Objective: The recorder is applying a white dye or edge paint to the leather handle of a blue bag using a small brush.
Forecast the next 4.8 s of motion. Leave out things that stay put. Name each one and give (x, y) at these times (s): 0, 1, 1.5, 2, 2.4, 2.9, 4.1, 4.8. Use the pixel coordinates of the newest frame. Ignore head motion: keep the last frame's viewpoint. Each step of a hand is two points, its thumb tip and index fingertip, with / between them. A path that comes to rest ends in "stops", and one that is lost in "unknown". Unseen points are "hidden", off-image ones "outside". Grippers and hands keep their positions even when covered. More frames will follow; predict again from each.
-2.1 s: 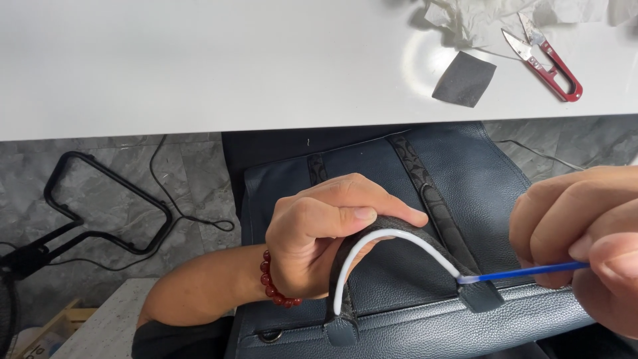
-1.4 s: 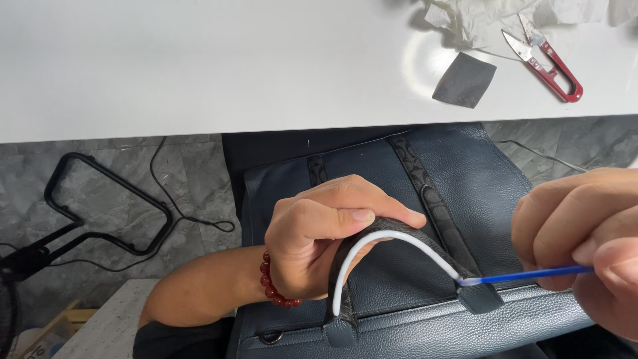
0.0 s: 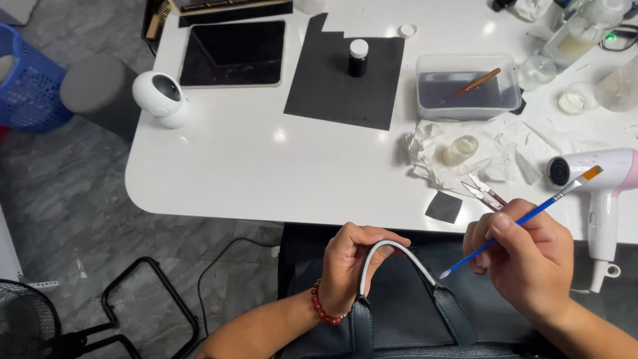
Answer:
blue-handled paintbrush: (522, 220) (598, 229) (593, 238) (559, 246) (562, 234) (563, 231) (565, 266) (535, 298)
dark blue leather bag: (414, 314) (441, 334) (435, 333) outside (431, 340) (431, 331) (431, 310) (414, 296)
left hand: (387, 245)/(378, 243) (389, 252)/(382, 251) (401, 249)/(392, 246) (407, 262)/(397, 256) (414, 258)/(402, 251) (409, 254)/(398, 248) (411, 252)/(399, 245) (411, 252)/(396, 243)
right hand: (502, 222)/(496, 240) (583, 217)/(566, 243) (579, 228)/(563, 243) (546, 243)/(540, 274) (545, 229)/(540, 259) (549, 228)/(544, 255) (542, 257)/(539, 266) (536, 284)/(535, 295)

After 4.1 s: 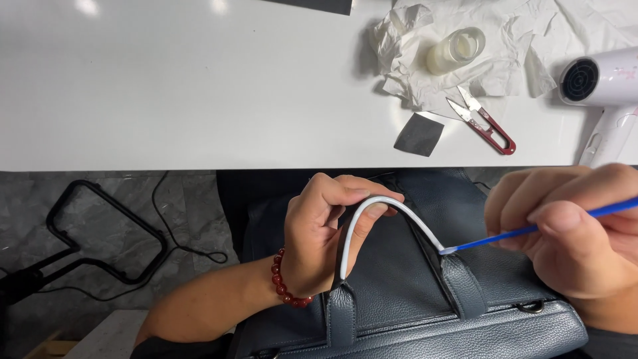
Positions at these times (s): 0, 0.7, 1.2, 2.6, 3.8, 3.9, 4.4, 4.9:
blue-handled paintbrush: (593, 213) (543, 256) (543, 266) (546, 267) (523, 208) (524, 208) (528, 206) (534, 215)
dark blue leather bag: (409, 282) (387, 268) (387, 267) (387, 266) (397, 265) stops
right hand: (562, 203)/(551, 211) (550, 240)/(542, 248) (522, 257)/(537, 259) (522, 253)/(535, 267) (543, 183)/(529, 191) (544, 182)/(529, 189) (553, 180)/(531, 186) (556, 185)/(533, 197)

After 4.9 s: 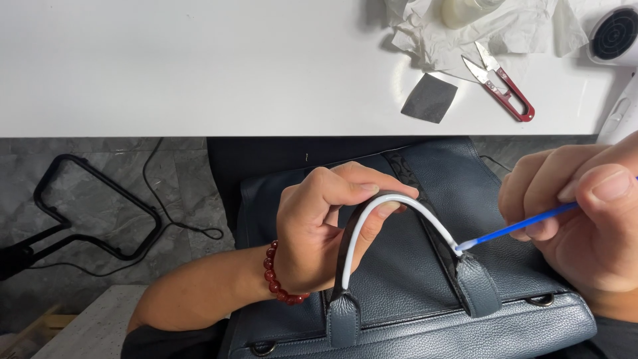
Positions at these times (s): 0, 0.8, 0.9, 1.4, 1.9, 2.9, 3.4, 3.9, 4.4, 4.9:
blue-handled paintbrush: (572, 205) (570, 206) (572, 204) (576, 211) (569, 217) (589, 231) (606, 142) (614, 98) outside (635, 127)
dark blue leather bag: (409, 261) (409, 257) (409, 257) (407, 258) (413, 261) (415, 259) (407, 300) (408, 325) (427, 321) (423, 340)
left hand: (389, 203)/(367, 191) (385, 206)/(367, 190) (384, 206)/(367, 190) (384, 205)/(362, 193) (387, 211)/(364, 199) (377, 215)/(358, 201) (379, 220)/(355, 206) (377, 234)/(358, 221) (371, 220)/(351, 215) (389, 226)/(361, 225)
right hand: (605, 171)/(573, 183) (603, 171)/(570, 186) (603, 175)/(568, 189) (603, 185)/(569, 197) (593, 187)/(575, 200) (616, 210)/(586, 214) unknown

